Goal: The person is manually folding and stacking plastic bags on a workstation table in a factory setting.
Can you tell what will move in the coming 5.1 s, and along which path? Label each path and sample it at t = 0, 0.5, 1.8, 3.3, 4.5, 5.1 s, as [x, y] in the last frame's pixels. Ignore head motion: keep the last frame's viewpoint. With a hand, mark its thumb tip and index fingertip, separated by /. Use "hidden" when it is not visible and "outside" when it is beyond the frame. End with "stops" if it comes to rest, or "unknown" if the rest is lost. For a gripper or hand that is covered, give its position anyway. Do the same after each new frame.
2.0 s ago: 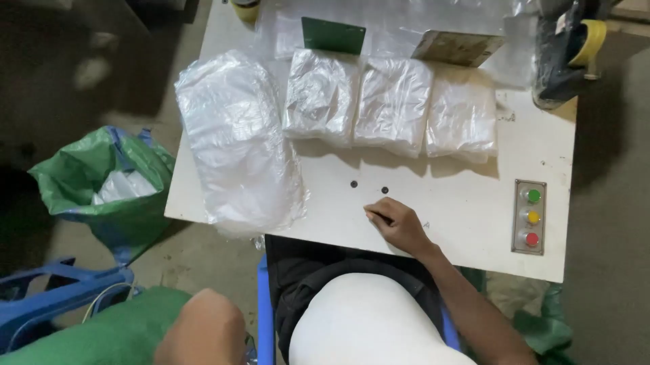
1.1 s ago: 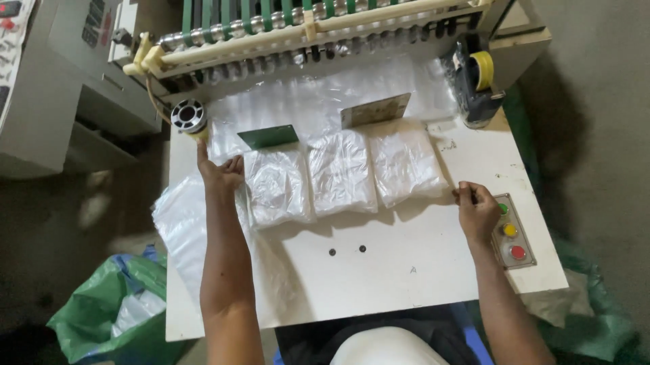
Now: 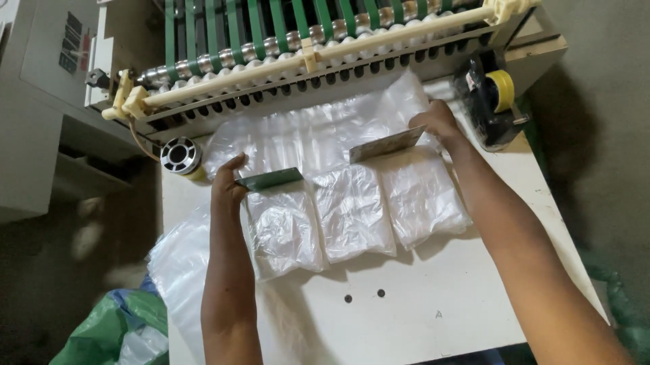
stack of clear plastic bags: [259, 144] [161, 243] [385, 317] [458, 280] [401, 338] [381, 325]
stack of clear plastic bags: [381, 112] [482, 175] [494, 226] stops
single clear plastic bag: hidden hidden hidden [346, 315] [347, 314] [374, 323]
left hand: [242, 149]/[239, 160] [194, 244]/[155, 243] [361, 310]/[358, 295] [349, 332]/[359, 309] [352, 329]/[349, 327] outside/[428, 361]
right hand: [410, 123]/[424, 108] [490, 226]/[484, 200] [405, 345]/[401, 320] [468, 298]/[475, 273] [428, 352]/[412, 325] [404, 313]/[398, 312]

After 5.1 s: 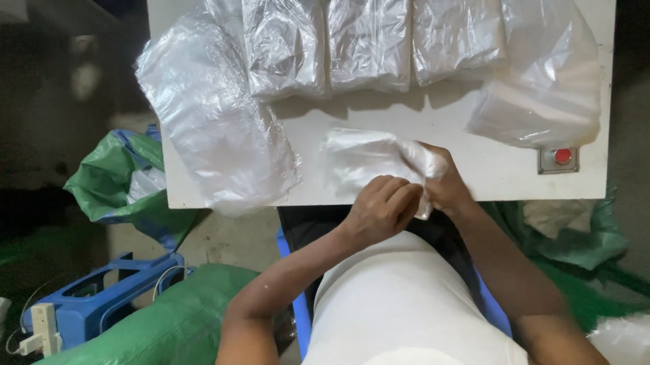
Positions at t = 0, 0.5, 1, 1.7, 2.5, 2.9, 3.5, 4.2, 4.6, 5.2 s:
stack of clear plastic bags: [378, 162] [357, 166] [369, 158] [359, 156] [356, 161] [356, 161] [356, 161] [356, 166] [354, 166] [362, 166]
stack of clear plastic bags: [543, 76] [543, 76] [543, 76] [543, 76] [491, 217] [406, 250] [388, 245] [362, 159] [357, 162] [366, 160]
single clear plastic bag: [371, 162] [373, 169] [384, 156] [381, 156] [376, 159] [376, 159] [376, 159] [376, 162] [382, 162] [369, 167]
left hand: [418, 195]/[420, 191] [369, 177]/[374, 155] [351, 151]/[343, 127] [329, 167]/[319, 146] [449, 217]/[447, 204] [394, 232]/[401, 249] [364, 203]/[391, 221] [339, 174]/[309, 144] [360, 166]/[351, 136] [348, 158]/[314, 133]
right hand: [405, 154]/[398, 155] [398, 145]/[382, 134] [388, 138]/[379, 117] [566, 53]/[555, 47] [539, 247]/[521, 209] [455, 292]/[393, 217] [416, 252]/[406, 223] [379, 174]/[403, 134] [329, 176]/[333, 136] [377, 167]/[382, 143]

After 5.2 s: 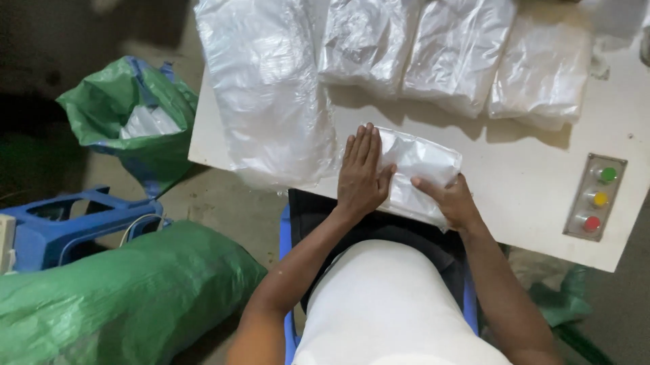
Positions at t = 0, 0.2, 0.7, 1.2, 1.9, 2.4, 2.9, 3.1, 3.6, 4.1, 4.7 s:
stack of clear plastic bags: [406, 177] [416, 193] [413, 206] [572, 217] [477, 229] [433, 210] [441, 181] [438, 180] [432, 176] [441, 174] [419, 203]
stack of clear plastic bags: [408, 172] [420, 186] [427, 197] [611, 213] [497, 213] [447, 198] [450, 179] [440, 176] [432, 175] [441, 172] [418, 201]
single clear plastic bag: [411, 180] [419, 197] [415, 211] [567, 227] [479, 237] [438, 219] hidden hidden hidden hidden hidden
single clear plastic bag: hidden hidden hidden [420, 181] [409, 177] [391, 167] [435, 153] [429, 171] [446, 181] [459, 179] [423, 187]
left hand: [396, 165]/[372, 131] [398, 190]/[382, 158] [274, 130]/[269, 137] [411, 145]/[434, 154] [387, 146]/[384, 144] [395, 161]/[398, 133] [441, 209]/[445, 205] [475, 238]/[476, 231] [471, 240]/[482, 202] [438, 178]/[449, 151] [423, 172]/[423, 151]
right hand: [417, 183]/[425, 160] [419, 208]/[422, 182] [439, 230]/[434, 193] [536, 249]/[535, 214] [496, 244]/[506, 199] [463, 226]/[456, 188] [452, 198]/[465, 186] [459, 189]/[460, 183] [496, 175]/[486, 172] [407, 173]/[435, 133] [438, 177]/[448, 152]

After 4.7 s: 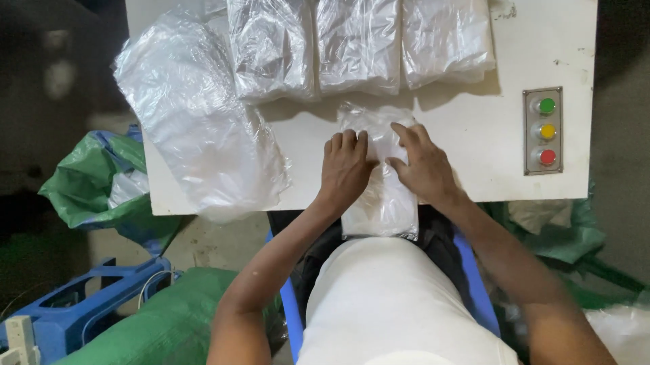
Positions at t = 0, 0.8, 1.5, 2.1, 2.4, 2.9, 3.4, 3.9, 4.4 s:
stack of clear plastic bags: [380, 191] [380, 203] [348, 151] [365, 144] [356, 155] [411, 173] [439, 29] stops
stack of clear plastic bags: [380, 189] [380, 201] [350, 148] [367, 142] [358, 153] [413, 171] [439, 26] stops
single clear plastic bag: [380, 174] [380, 202] [348, 150] [365, 143] [356, 154] [411, 172] [439, 28] stops
left hand: [373, 161]/[365, 141] [377, 181]/[369, 163] [354, 174]/[347, 162] [392, 164]/[391, 158] [394, 172]/[397, 170] [427, 222]/[420, 212] [367, 175]/[363, 172] [366, 178]/[360, 175] [332, 168]/[332, 163]
right hand: [389, 161]/[388, 136] [394, 178]/[415, 186] outside [576, 23]/[568, 20] [423, 146]/[428, 156] [421, 178]/[417, 168] [461, 29]/outside outside [534, 34]/[511, 53]

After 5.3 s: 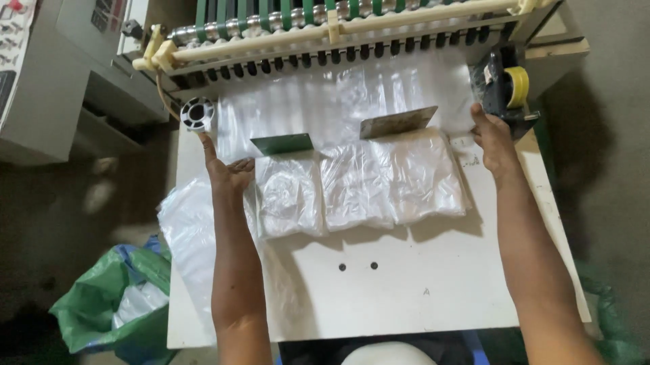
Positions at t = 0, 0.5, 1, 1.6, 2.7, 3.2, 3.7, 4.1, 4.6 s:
stack of clear plastic bags: [274, 109] [271, 107] [178, 175] [372, 244] [380, 276] [384, 293] [400, 287] [474, 286] [439, 280]
stack of clear plastic bags: [406, 89] [395, 93] [487, 176] [499, 196] stops
single clear plastic bag: hidden hidden hidden hidden hidden hidden [238, 291] [366, 283] [356, 302]
left hand: [197, 136]/[234, 161] [261, 116]/[254, 132] [232, 223]/[221, 211] [339, 265]/[336, 250] [341, 323]/[351, 277] [323, 287]/[311, 269] [278, 292]/[279, 289] [334, 269]/[367, 264] [331, 299]/[330, 310]
right hand: [473, 105]/[471, 115] [427, 110]/[441, 107] [505, 216]/[493, 197] [389, 260]/[393, 238] [381, 288]/[388, 273] [390, 307]/[393, 291] [411, 294]/[417, 278] [479, 299]/[491, 281] [441, 296]/[440, 270]

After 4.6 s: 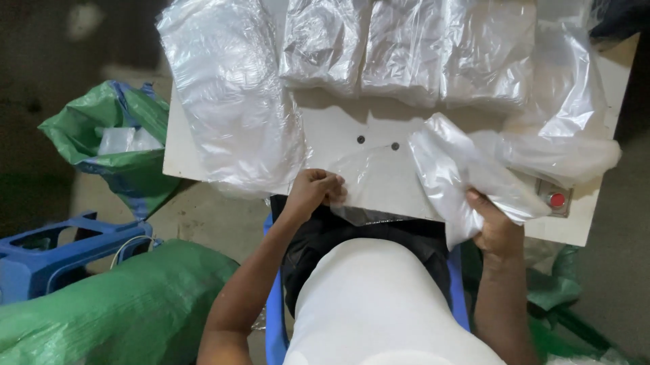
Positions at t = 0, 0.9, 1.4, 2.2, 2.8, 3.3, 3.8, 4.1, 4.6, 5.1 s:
stack of clear plastic bags: [467, 180] [443, 182] [395, 163] [372, 153] [388, 153] [381, 161] stops
single clear plastic bag: [371, 185] [361, 167] [344, 135] [385, 163] [410, 159] [400, 165] stops
loose crumpled clear plastic bag: hidden hidden hidden hidden outside outside outside outside [349, 55] [398, 257]
left hand: [344, 177]/[341, 187] [344, 163]/[355, 160] [370, 188]/[379, 182] [417, 206]/[427, 190] [385, 159]/[386, 128] [309, 16]/outside outside outside [293, 84]/[290, 46] [368, 260]/[379, 243]
right hand: [465, 195]/[473, 171] [447, 194]/[450, 187] [400, 181]/[402, 163] [402, 149]/[401, 129] [370, 163]/[369, 123] [484, 129]/[441, 116] outside outside [394, 86]/[391, 79] [628, 92]/[634, 81]

